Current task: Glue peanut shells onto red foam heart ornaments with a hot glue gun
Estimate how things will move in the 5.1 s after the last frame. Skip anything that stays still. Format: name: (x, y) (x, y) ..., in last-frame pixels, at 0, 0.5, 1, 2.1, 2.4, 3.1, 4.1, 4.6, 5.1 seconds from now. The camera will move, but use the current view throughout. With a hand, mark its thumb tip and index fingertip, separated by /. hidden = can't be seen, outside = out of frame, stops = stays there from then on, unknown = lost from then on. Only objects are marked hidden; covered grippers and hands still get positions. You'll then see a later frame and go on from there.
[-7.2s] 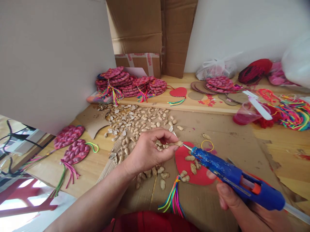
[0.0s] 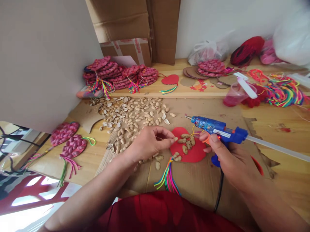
blue hot glue gun: (218, 131) (215, 131) (212, 132) (211, 131) (211, 131) (209, 131) stops
peanut shell half: (175, 139) hidden hidden (181, 146) (181, 146) (181, 146) hidden hidden hidden
left hand: (175, 141)/(174, 140) (179, 146)/(179, 148) (178, 146)/(178, 147) (175, 144)/(179, 147) (176, 143)/(180, 148) (178, 143)/(181, 149) (182, 145)/(187, 148) stops
right hand: (209, 136)/(202, 136) (206, 136)/(200, 137) (203, 135)/(197, 134) (202, 134)/(196, 133) (201, 135)/(197, 137) (200, 135)/(197, 140) (199, 135)/(197, 138) (199, 135)/(198, 143) (198, 135)/(199, 144)

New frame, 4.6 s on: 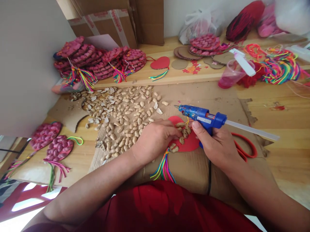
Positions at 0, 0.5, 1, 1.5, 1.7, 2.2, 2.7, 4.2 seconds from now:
blue hot glue gun: (202, 117) (203, 118) (205, 117) (211, 114) (224, 118) (219, 119) (204, 121) (220, 121)
red foam heart with tassel: (184, 135) (184, 135) (184, 135) (183, 133) (184, 133) (183, 129) (180, 129) (180, 129)
left hand: (176, 133)/(182, 138) (176, 134)/(183, 139) (173, 132)/(180, 134) (172, 134)/(176, 134) (169, 136)/(173, 137) (171, 137)/(177, 136) (173, 135)/(179, 134) (179, 146)/(184, 144)
right hand: (193, 123)/(193, 130) (193, 122)/(194, 132) (194, 121)/(192, 127) (200, 118)/(195, 122) (208, 125)/(202, 123) (203, 123)/(202, 124) (188, 129)/(191, 129) (196, 128)/(197, 129)

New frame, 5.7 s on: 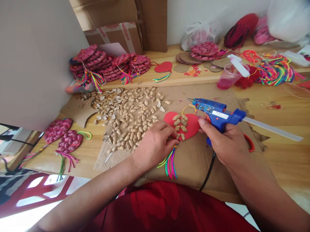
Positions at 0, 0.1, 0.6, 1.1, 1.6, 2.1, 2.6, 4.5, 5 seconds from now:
peanut shell half: (177, 136) (177, 136) (177, 136) (175, 136) (172, 138) (171, 138) (171, 138) (161, 114) (161, 116)
left hand: (177, 140)/(176, 138) (176, 139)/(177, 138) (175, 137)/(176, 138) (172, 134)/(175, 134) (172, 139)/(175, 137) (169, 135)/(174, 135) (170, 135)/(170, 136) (163, 117)/(164, 120) (164, 118)/(165, 121)

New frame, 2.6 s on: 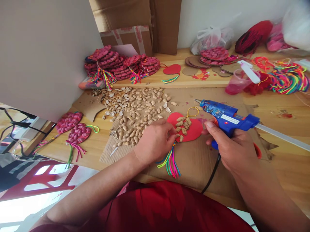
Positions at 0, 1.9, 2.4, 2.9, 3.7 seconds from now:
blue hot glue gun: (227, 118) hidden hidden hidden (220, 135)
peanut shell half: (176, 137) (171, 117) stops
left hand: (174, 135)/(175, 136) (171, 116)/(170, 120) (172, 117)/(171, 121) (172, 118)/(171, 122) (171, 119)/(169, 122)

